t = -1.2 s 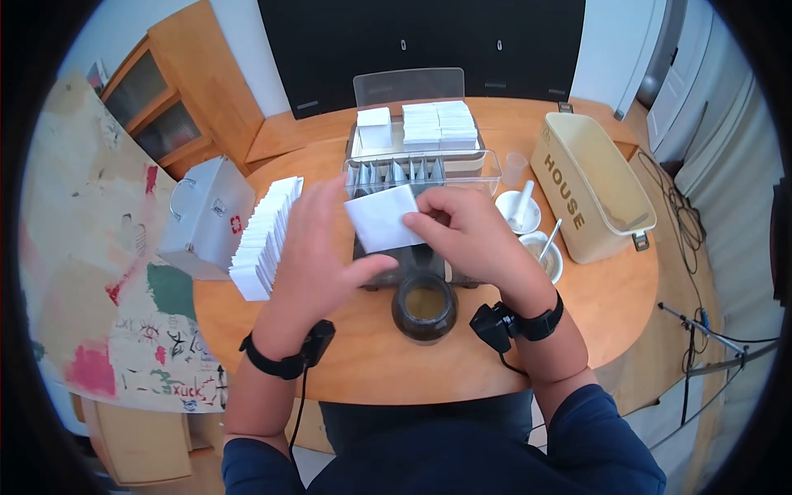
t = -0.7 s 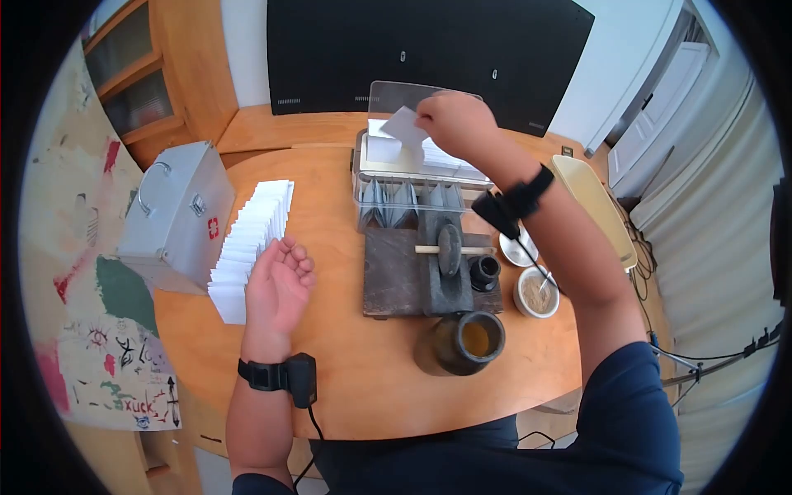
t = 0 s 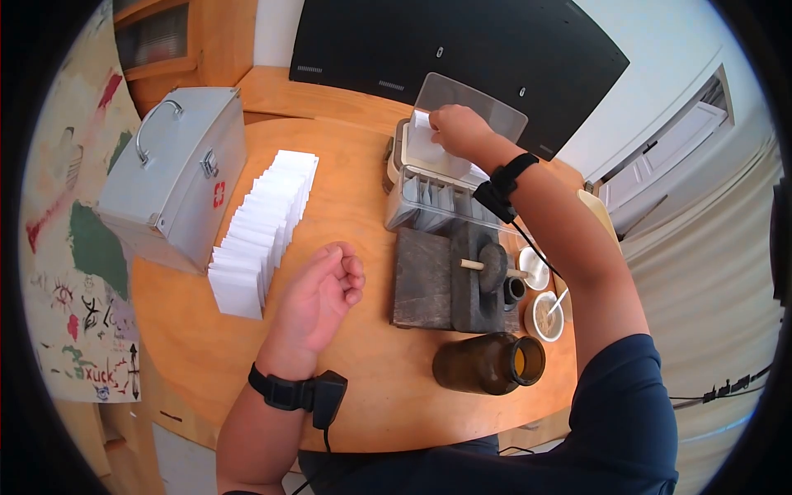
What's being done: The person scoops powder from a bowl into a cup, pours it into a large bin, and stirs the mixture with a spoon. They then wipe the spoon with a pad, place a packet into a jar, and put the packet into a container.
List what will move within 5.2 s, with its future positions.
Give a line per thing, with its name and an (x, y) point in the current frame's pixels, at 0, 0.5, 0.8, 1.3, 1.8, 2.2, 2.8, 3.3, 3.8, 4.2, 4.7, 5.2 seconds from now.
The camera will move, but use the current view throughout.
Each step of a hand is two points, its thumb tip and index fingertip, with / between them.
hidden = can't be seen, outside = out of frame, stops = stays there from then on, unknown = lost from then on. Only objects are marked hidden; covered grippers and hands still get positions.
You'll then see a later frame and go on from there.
white paper packet: (423, 129) (427, 144) stops
white paper packet: (236, 295) (236, 295) (236, 295) (233, 285) (250, 298) (509, 359) (507, 328) (515, 318) (510, 313) (492, 340) (545, 360) (559, 358)
left hand: (330, 248)/(345, 251) (335, 253)/(351, 253) (322, 287)/(308, 269) (261, 294)/(195, 257) (272, 302)/(206, 258) (541, 355)/(504, 285) (482, 329)/(468, 286) (505, 343)/(520, 274) (492, 333)/(520, 280) (484, 364)/(518, 307) (531, 368)/(572, 338) (552, 360)/(581, 335)
right hand: (438, 139)/(438, 131) (460, 134)/(457, 120) (519, 190)/(523, 174) (602, 261)/(601, 246) (597, 275)/(601, 263) (565, 339)/(576, 319) (560, 320)/(552, 312) (560, 319)/(537, 320) (554, 312)/(540, 313) (589, 314)/(574, 313) (600, 296)/(587, 292) (607, 292)/(598, 286)

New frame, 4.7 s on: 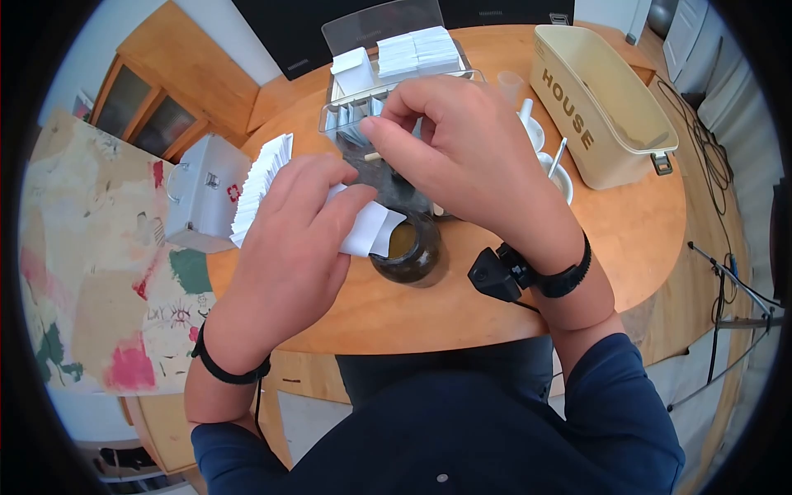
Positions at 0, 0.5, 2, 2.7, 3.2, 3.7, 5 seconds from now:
white paper packet: (369, 229) (388, 223) (346, 115) (324, 70) (327, 71) (323, 73) hidden
left hand: (339, 238)/(366, 194) (348, 226)/(387, 187) (259, 170)/(251, 157) (286, 194)/(297, 195) (289, 195)/(298, 195) (291, 194)/(298, 195) (259, 240)/(217, 234)
right hand: (377, 128)/(402, 130) (387, 117)/(410, 115) (388, 118)/(402, 121) (349, 61)/(357, 55) (354, 69)/(357, 63) (355, 64)/(350, 62) (361, 102)/(362, 96)

